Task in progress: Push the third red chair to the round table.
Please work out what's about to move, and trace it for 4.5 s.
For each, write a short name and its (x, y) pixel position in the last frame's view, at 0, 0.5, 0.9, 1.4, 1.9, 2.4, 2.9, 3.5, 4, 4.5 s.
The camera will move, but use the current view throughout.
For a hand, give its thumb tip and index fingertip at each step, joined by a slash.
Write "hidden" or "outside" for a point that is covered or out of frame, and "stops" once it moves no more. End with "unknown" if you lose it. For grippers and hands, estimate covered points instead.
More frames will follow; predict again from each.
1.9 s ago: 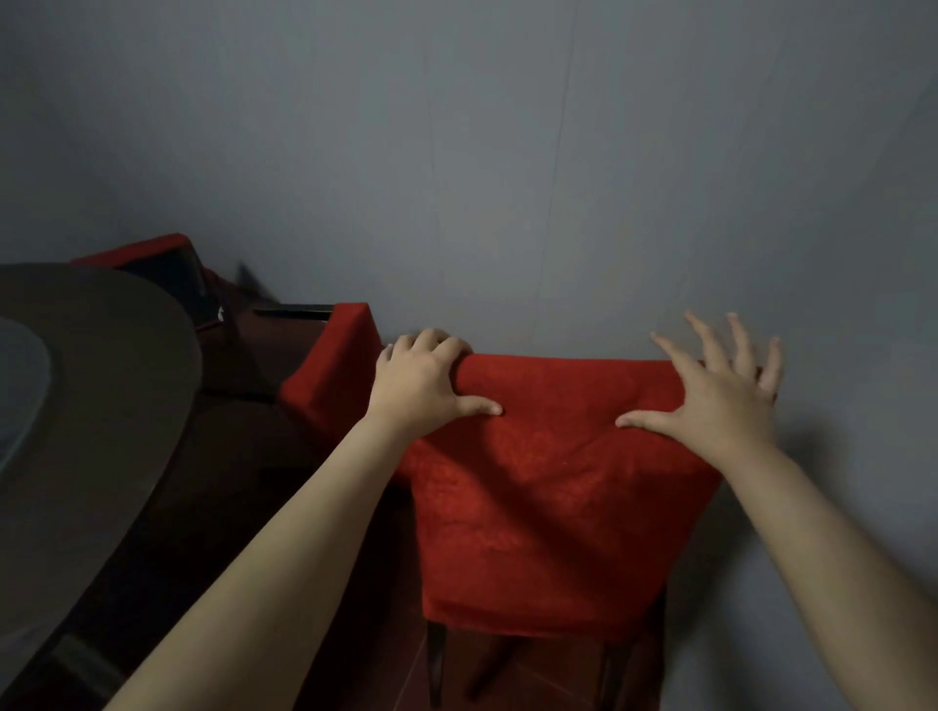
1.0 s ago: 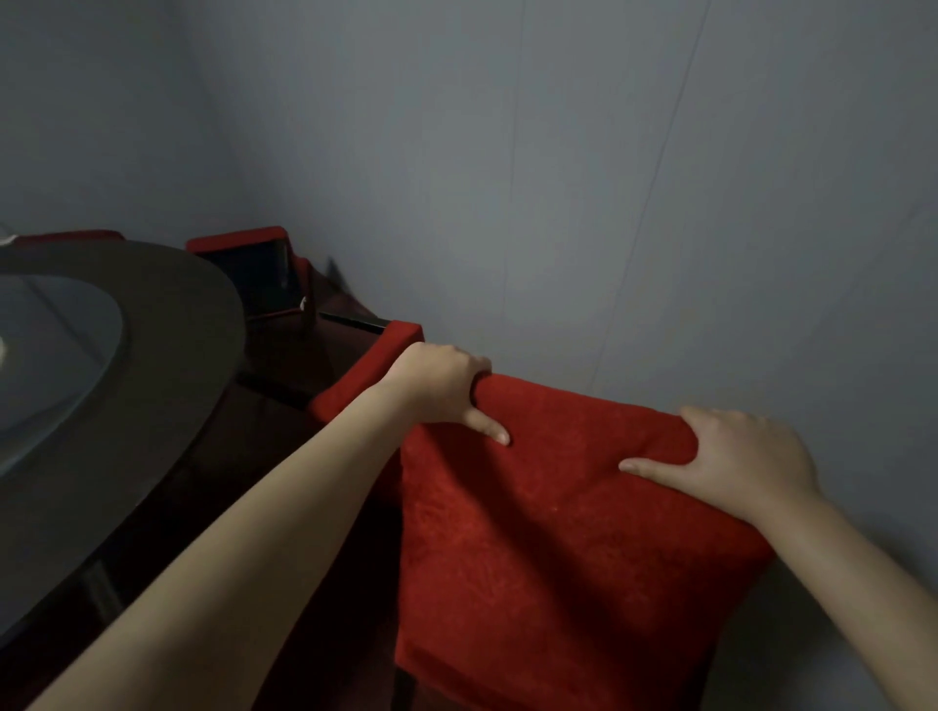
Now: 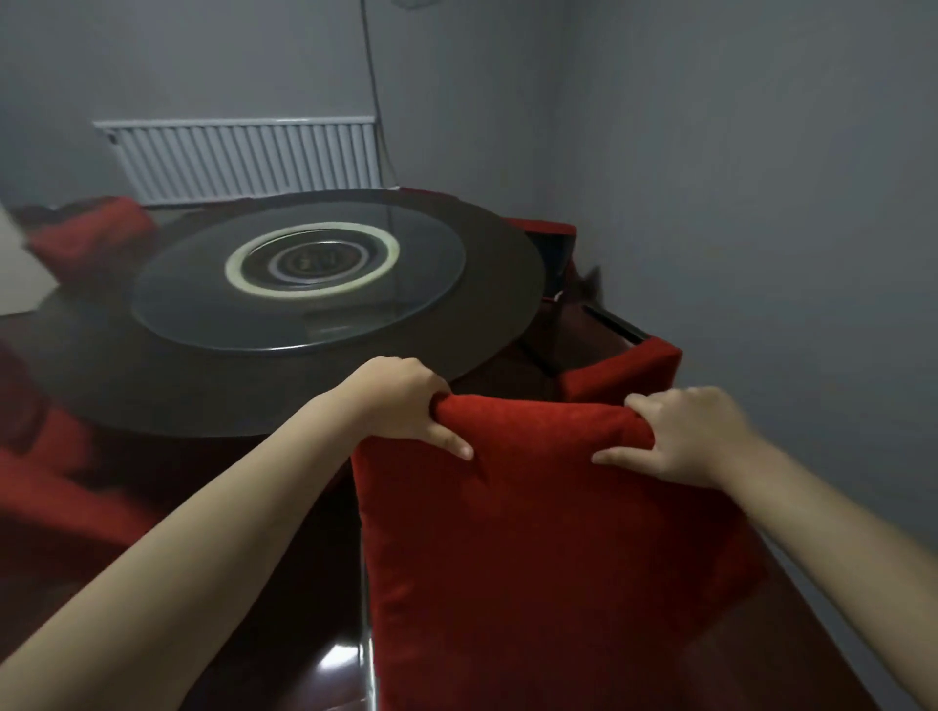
red fabric-covered chair: (528, 564) (476, 527) (502, 506) (526, 496) (489, 440) (477, 443) (474, 435) (477, 426) (479, 411) (450, 396)
left hand: (476, 456)/(441, 411) (425, 425)/(368, 416) (432, 407)/(369, 399) (435, 391)/(368, 390) (417, 361)/(354, 367) (414, 363)/(353, 371) (411, 357)/(351, 364) (412, 347)/(353, 360) (417, 330)/(370, 332) (390, 322)/(337, 333)
right hand: (608, 469)/(627, 421) (527, 408)/(547, 376) (525, 391)/(553, 365) (521, 375)/(541, 355) (491, 340)/(507, 332) (488, 341)/(502, 339) (483, 336)/(501, 331) (477, 326)/(496, 323) (480, 310)/(498, 313) (453, 301)/(469, 304)

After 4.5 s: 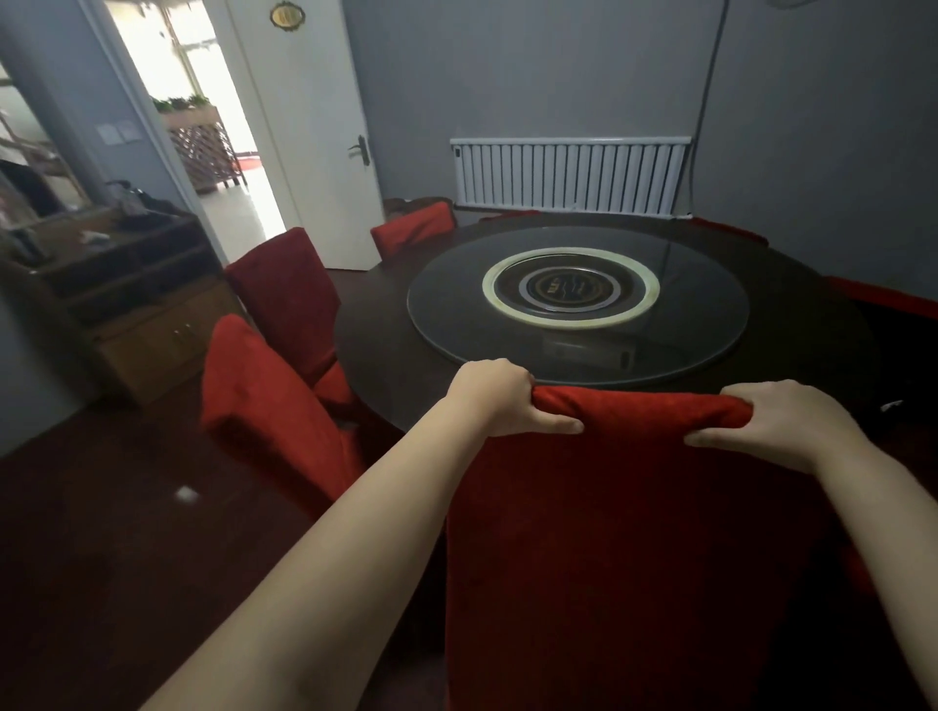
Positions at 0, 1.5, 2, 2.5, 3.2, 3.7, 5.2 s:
red fabric-covered chair: (630, 557) (570, 573) (651, 604) (656, 530) (661, 448) (668, 413) (676, 482)
left hand: (584, 428)/(526, 406) (529, 450)/(470, 428) (610, 486)/(546, 449) (616, 427)/(562, 400) (627, 367)/(570, 352) (622, 346)/(569, 338) (631, 413)/(581, 391)
right hand: (687, 431)/(715, 434) (631, 457)/(687, 458) (733, 506)/(782, 500) (718, 445)/(774, 444) (707, 373)/(754, 373) (705, 352)/(743, 349) (702, 441)/(739, 405)

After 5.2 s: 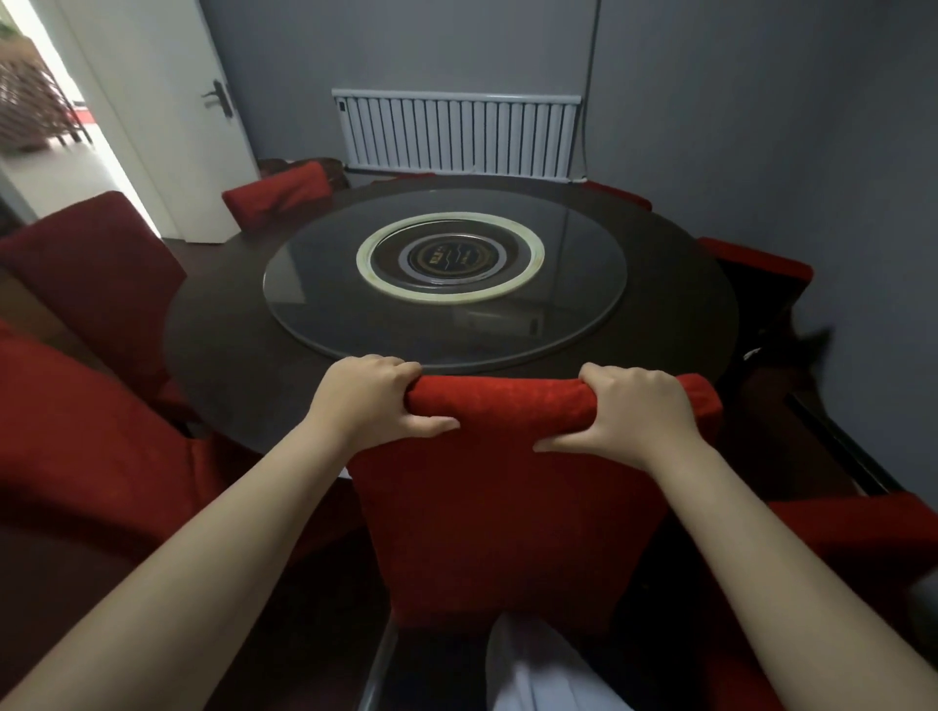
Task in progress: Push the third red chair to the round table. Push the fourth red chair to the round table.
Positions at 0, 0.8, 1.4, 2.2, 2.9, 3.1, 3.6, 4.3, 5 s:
red fabric-covered chair: (513, 498) (494, 553) (503, 557) (512, 584) (515, 626) (496, 618) (504, 601) (496, 610) (560, 590)
left hand: (457, 420)/(409, 392) (435, 523)/(387, 469) (463, 525)/(403, 488) (473, 569)/(411, 530) (462, 669)/(406, 613) (437, 654)/(389, 588) (439, 627)/(389, 569) (429, 652)/(388, 583) (227, 305)/(299, 247)
right hand: (537, 448)/(587, 394) (521, 534)/(591, 492) (548, 544)/(607, 494) (560, 585)/(611, 516) (569, 696)/(617, 606) (551, 700)/(590, 599) (566, 655)/(592, 572) (556, 694)/(584, 598) (566, 355)/(597, 231)

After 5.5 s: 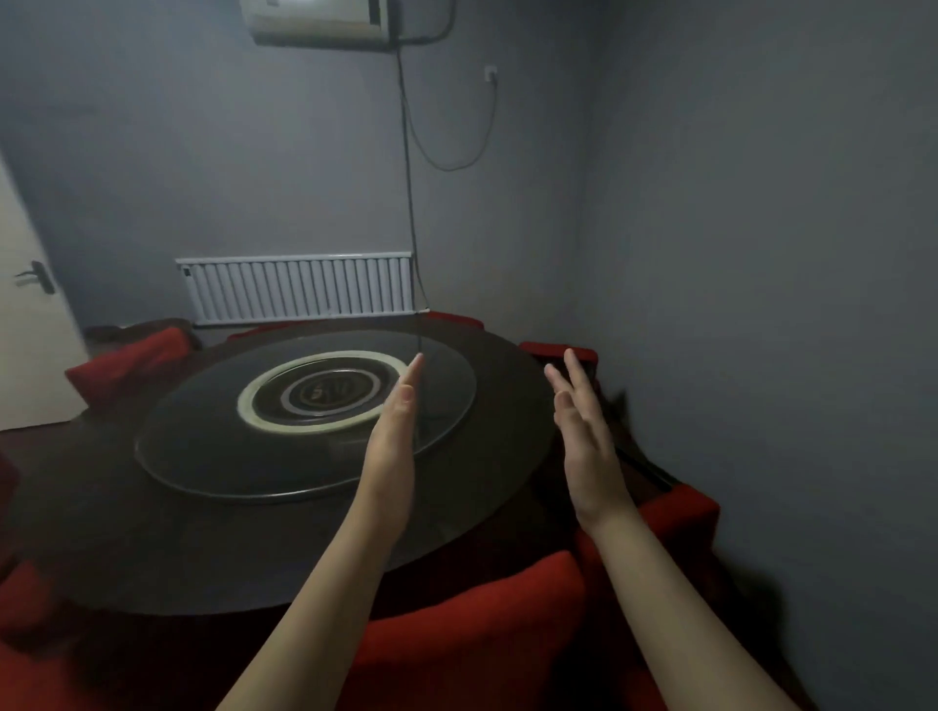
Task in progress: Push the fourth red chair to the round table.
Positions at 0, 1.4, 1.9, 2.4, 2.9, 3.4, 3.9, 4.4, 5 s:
red fabric-covered chair: (674, 542) (674, 542) (674, 542) (674, 542) (674, 542) outside outside outside (742, 644)
left hand: (409, 388)/(425, 356) outside (820, 551)/(813, 554) (787, 602)/(766, 599) outside outside outside outside (700, 675)/outside
right hand: (561, 388)/(566, 344) outside outside (876, 620)/(863, 598) outside/(788, 710) outside outside outside outside/(787, 692)

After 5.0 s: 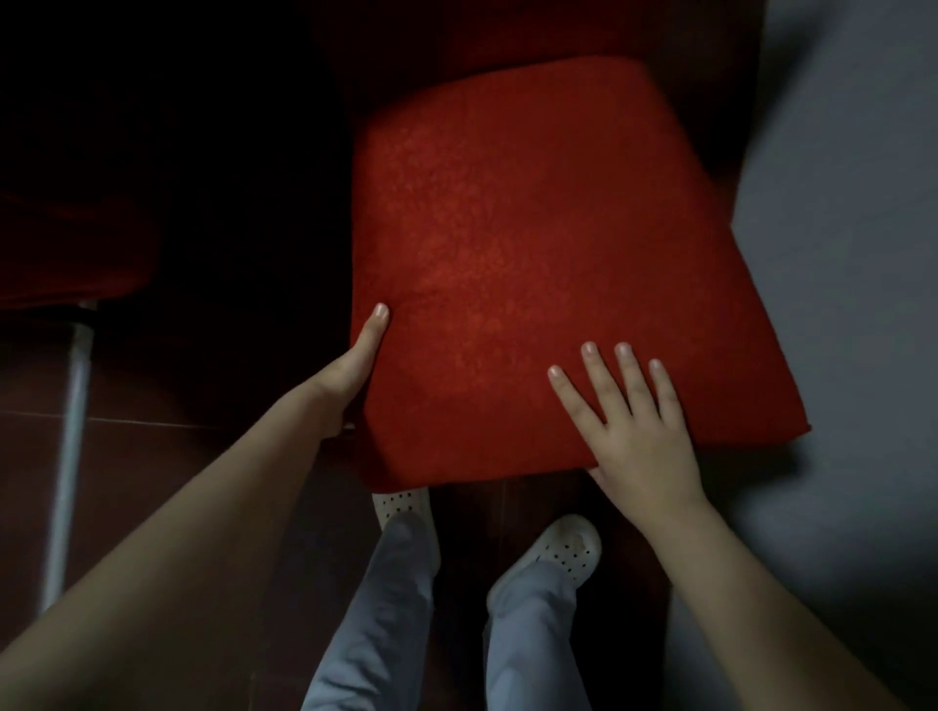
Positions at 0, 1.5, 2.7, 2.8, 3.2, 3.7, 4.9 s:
red fabric-covered chair: (550, 264) outside hidden hidden hidden hidden hidden
left hand: (386, 301)/(398, 343) (409, 241)/(396, 5) unknown
right hand: (598, 444)/(565, 362) (676, 219)/outside unknown

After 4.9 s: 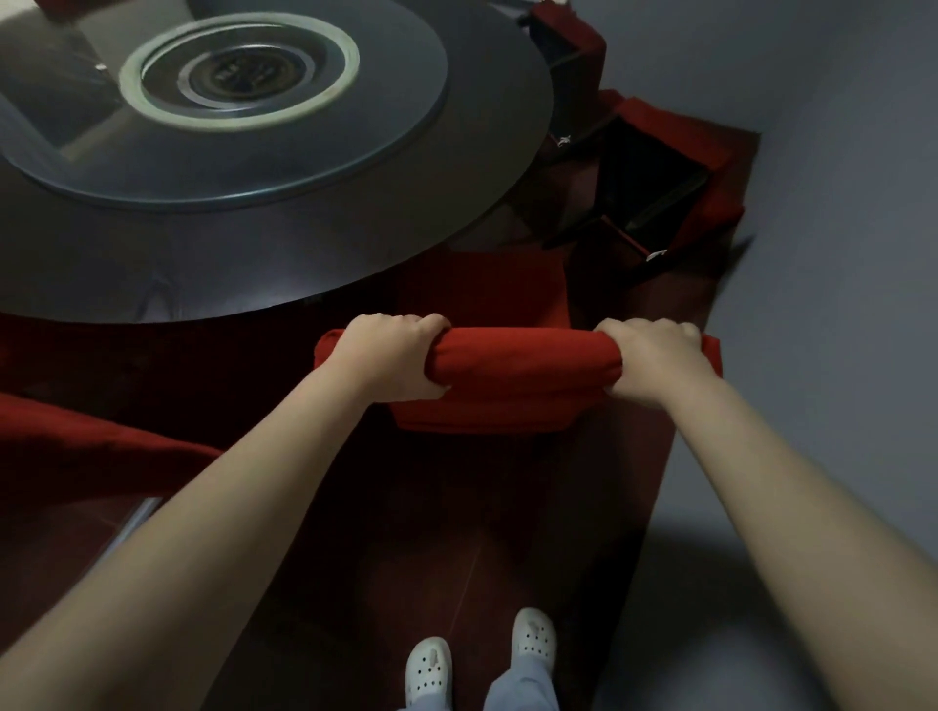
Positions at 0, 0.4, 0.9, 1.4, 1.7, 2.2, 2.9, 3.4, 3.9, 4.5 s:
red fabric-covered chair: (513, 374) (511, 374) (541, 386) (550, 376) (539, 378) (538, 380) (532, 297) (516, 248) (510, 228) (495, 188)
left hand: (452, 382)/(449, 319) (427, 385)/(437, 312) (461, 399)/(469, 345) (473, 389)/(469, 333) (461, 399)/(448, 345) (460, 401)/(440, 356) (438, 295)/(423, 259) (432, 219)/(410, 188) (428, 188)/(401, 155) (410, 129)/(383, 101)
right hand: (604, 381)/(593, 340) (607, 380)/(594, 352) (635, 369)/(609, 329) (635, 354)/(609, 313) (619, 355)/(597, 317) (627, 350)/(594, 328) (627, 247)/(593, 238) (598, 201)/(578, 178) (582, 166)/(563, 149) (554, 113)/(533, 95)

